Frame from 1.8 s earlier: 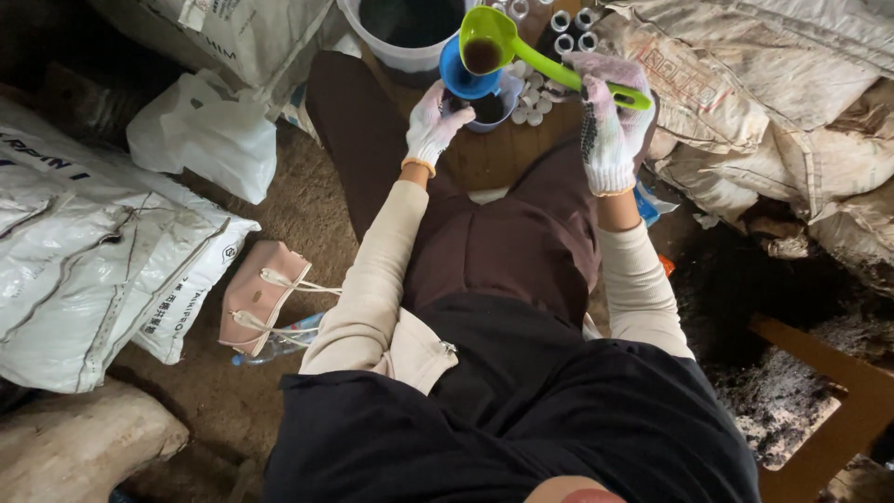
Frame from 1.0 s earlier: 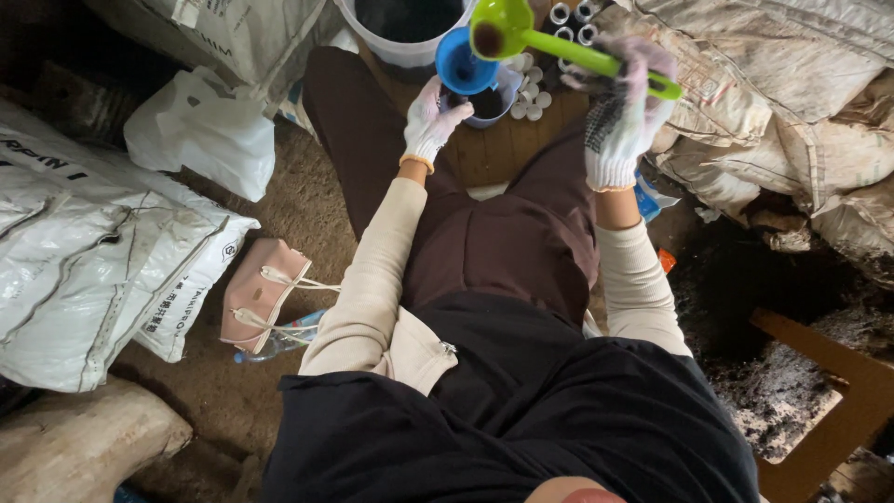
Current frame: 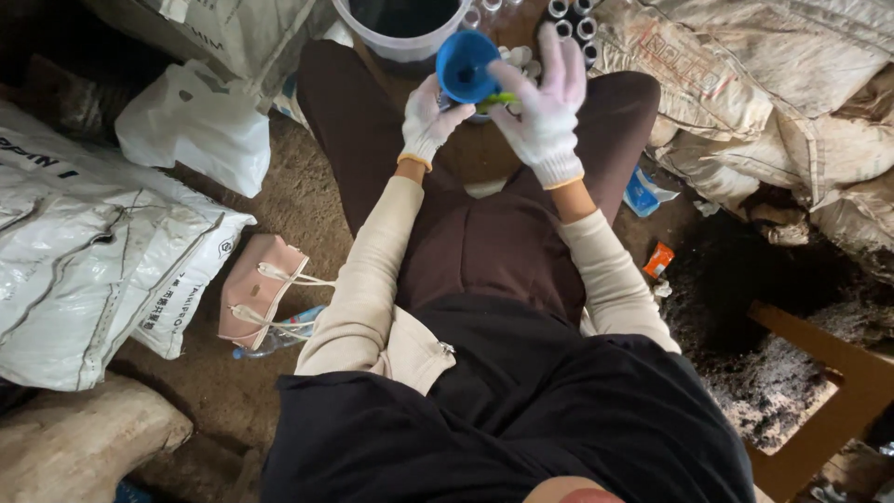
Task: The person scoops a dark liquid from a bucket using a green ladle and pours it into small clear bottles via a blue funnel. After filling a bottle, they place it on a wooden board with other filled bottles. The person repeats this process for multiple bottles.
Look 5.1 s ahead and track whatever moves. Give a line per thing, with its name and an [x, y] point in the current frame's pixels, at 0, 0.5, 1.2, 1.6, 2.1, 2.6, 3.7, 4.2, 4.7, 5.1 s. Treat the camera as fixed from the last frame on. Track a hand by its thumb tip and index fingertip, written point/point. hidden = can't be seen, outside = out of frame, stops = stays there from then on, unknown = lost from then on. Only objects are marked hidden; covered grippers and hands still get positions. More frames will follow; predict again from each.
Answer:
blue funnel: [468, 67] [468, 70] [492, 101] [462, 95] [462, 95] [462, 95] [462, 95] [462, 95] [462, 95] hidden
small clear bottle: [447, 101] [449, 107] [476, 89] [512, 87] [536, 103] [539, 100] [542, 124] [544, 105] [540, 49] [541, 27]
left hand: [470, 108]/[463, 81] [472, 113]/[462, 90] [491, 114]/[478, 68] [487, 57]/[529, 60] [522, 133]/[525, 63] [531, 74]/[550, 73] [559, 158]/[560, 122] [497, 86]/[526, 74] [527, 64]/[555, 24] [514, 41]/[542, 2]
right hand: [495, 103]/[494, 63] [479, 87]/[482, 85] [502, 82]/[506, 82] [529, 27]/[510, 19] [521, 42]/[517, 85] [538, 33]/[524, 41] [554, 35]/[548, 67] [554, 16]/[546, 56] [559, 44]/outside [534, 79]/outside

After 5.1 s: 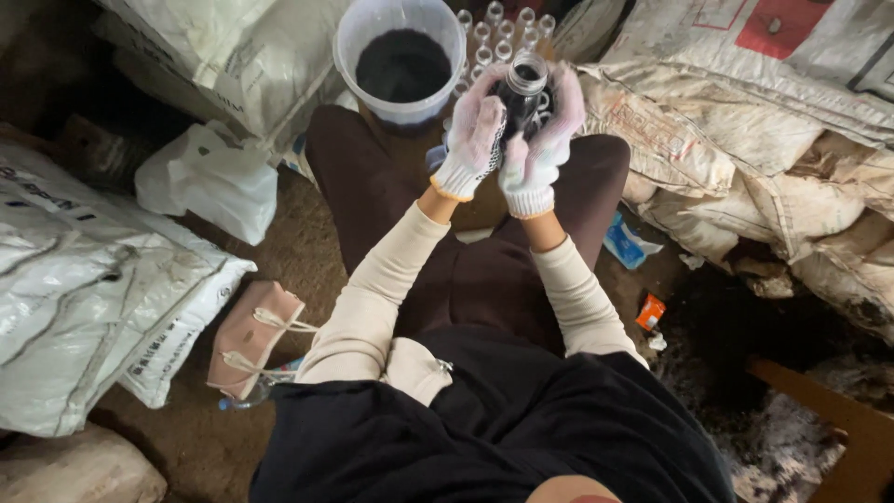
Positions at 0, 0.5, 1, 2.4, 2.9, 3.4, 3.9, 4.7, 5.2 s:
small clear bottle: [520, 95] [545, 73] [538, 84] [519, 108] [515, 107] [517, 50] [532, 74] [505, 58] [503, 61]
left hand: [498, 105]/[520, 77] [519, 76]/[547, 57] [518, 86]/[540, 66] [484, 88]/[511, 86] [498, 105]/[522, 87] [499, 68]/[510, 46] [516, 77]/[526, 59] [486, 55]/[500, 29] [490, 57]/[506, 34]
right hand: [515, 136]/[564, 74] [540, 107]/[570, 33] [562, 83]/[541, 28] [564, 65]/[529, 70] [557, 71]/[523, 65] [519, 101]/[542, 51] [528, 111]/[553, 106] [501, 116]/[503, 127] [521, 128]/[507, 137]

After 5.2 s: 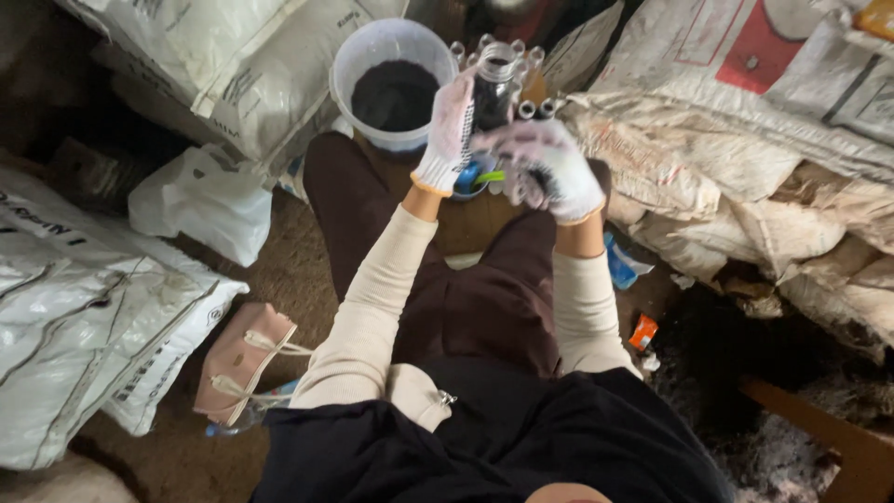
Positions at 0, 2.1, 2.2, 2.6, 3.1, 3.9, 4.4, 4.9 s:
small clear bottle: [492, 89] [497, 117] [495, 113] [485, 112] [505, 128] [530, 136] [517, 150] [522, 135]
left hand: [479, 85]/[494, 64] [468, 99]/[485, 83] [475, 105]/[486, 85] [466, 102]/[481, 90] [494, 108]/[523, 92] [542, 178]/[532, 128] [509, 108]/[542, 99] [535, 172]/[546, 141]
right hand: [508, 152]/[495, 160] [527, 126]/[509, 116] [520, 134]/[500, 128] [527, 124]/[521, 115] [500, 129]/[489, 100] [530, 132]/[515, 105] [517, 153]/[502, 126] [520, 141]/[501, 112]

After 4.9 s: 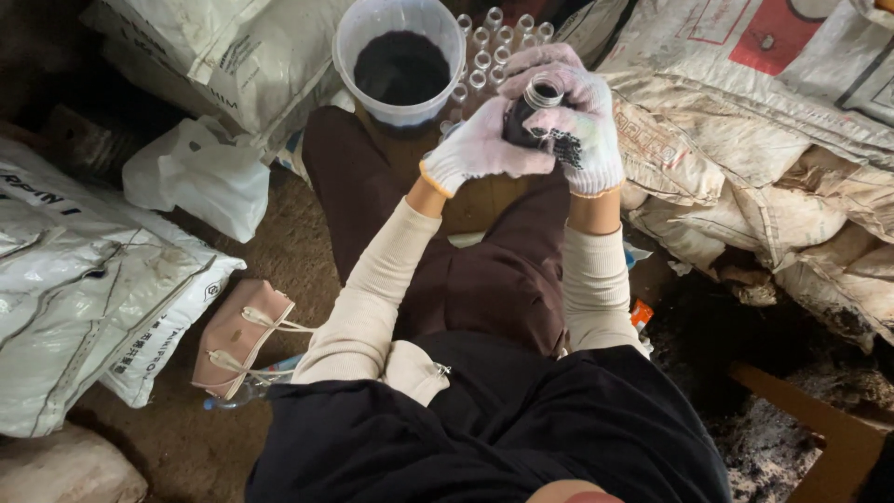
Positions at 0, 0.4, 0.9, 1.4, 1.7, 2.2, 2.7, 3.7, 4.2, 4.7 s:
small clear bottle: [531, 116] [531, 115] [524, 116] [527, 114] [531, 119] [538, 105] [572, 69] [562, 70] [555, 76] [555, 76]
left hand: [543, 155]/[555, 122] [542, 165]/[542, 97] [524, 137]/[538, 116] [541, 155]/[547, 120] [527, 124]/[537, 107] [526, 153]/[536, 101] [513, 121]/[514, 89] [540, 78]/[533, 102] [535, 78]/[524, 100] [507, 141]/[517, 120]
right hand: [530, 123]/[510, 91] [527, 120]/[511, 87] [521, 113]/[505, 83] [522, 117]/[509, 87] [528, 117]/[515, 85] [524, 123]/[531, 69] [563, 79]/[565, 49] [553, 81]/[554, 69] [547, 51]/[553, 67] [553, 66]/[548, 72]

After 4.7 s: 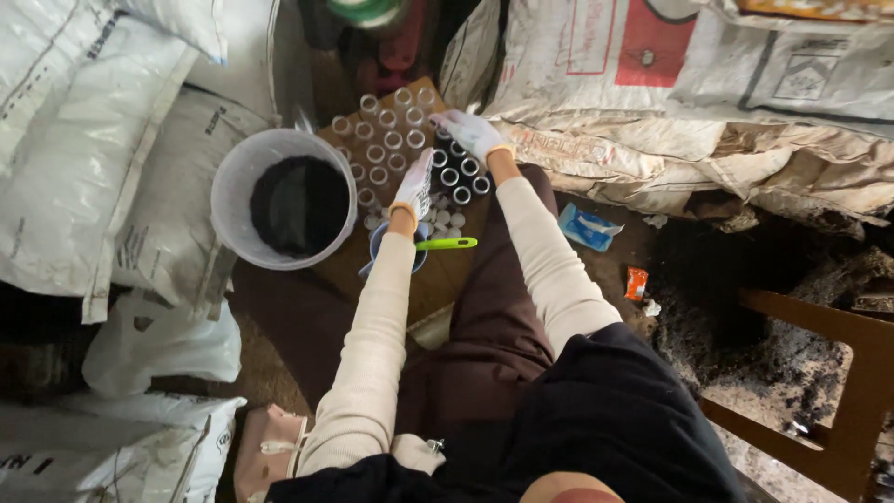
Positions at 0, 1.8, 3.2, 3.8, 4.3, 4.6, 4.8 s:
blue funnel: hidden hidden [389, 226] [387, 212] [342, 229] [323, 234] [334, 232]
small clear bottle: hidden [406, 186] [356, 241] [366, 233] [347, 254] [336, 256] hidden
translucent measuring jug: [398, 249] [398, 249] [398, 249] [398, 249] [398, 249] [390, 217] [394, 214]
left hand: [432, 180]/[432, 157] [419, 188]/[416, 176] [379, 243]/[348, 224] [380, 243]/[354, 218] [370, 238]/[334, 225] [354, 239]/[332, 237] [362, 246]/[344, 239]
right hand: [438, 117]/[438, 117] [428, 125]/[427, 106] [409, 234]/[403, 222] [412, 232]/[407, 220] [389, 256]/[378, 235] [404, 236]/[404, 231] [406, 238]/[401, 224]

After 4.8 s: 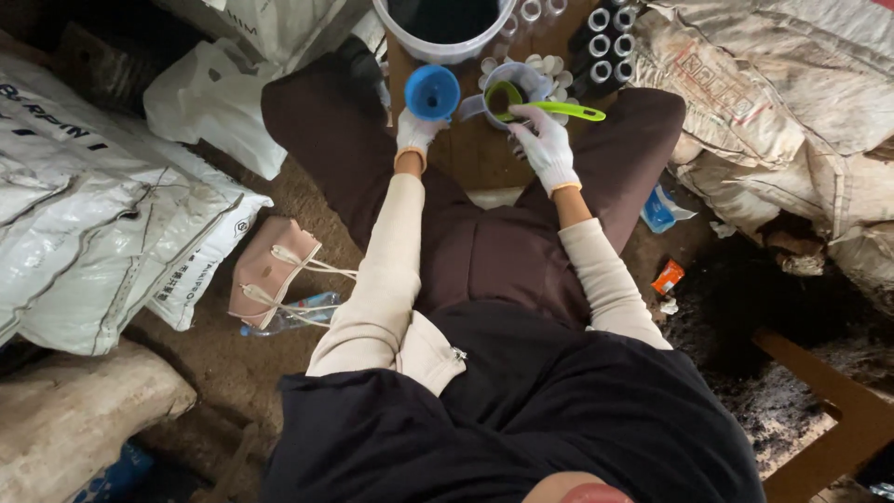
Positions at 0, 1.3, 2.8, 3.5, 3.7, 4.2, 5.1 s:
green ladle: [542, 106] [559, 58] outside outside outside outside outside
blue funnel: [432, 94] [419, 127] stops
translucent measuring jug: [513, 95] [517, 40] outside stops
left hand: [448, 123]/[433, 109] [420, 43]/[420, 30] outside outside outside outside/[328, 2] outside
right hand: [511, 126]/[512, 110] [503, 89]/[507, 79] outside outside outside outside outside

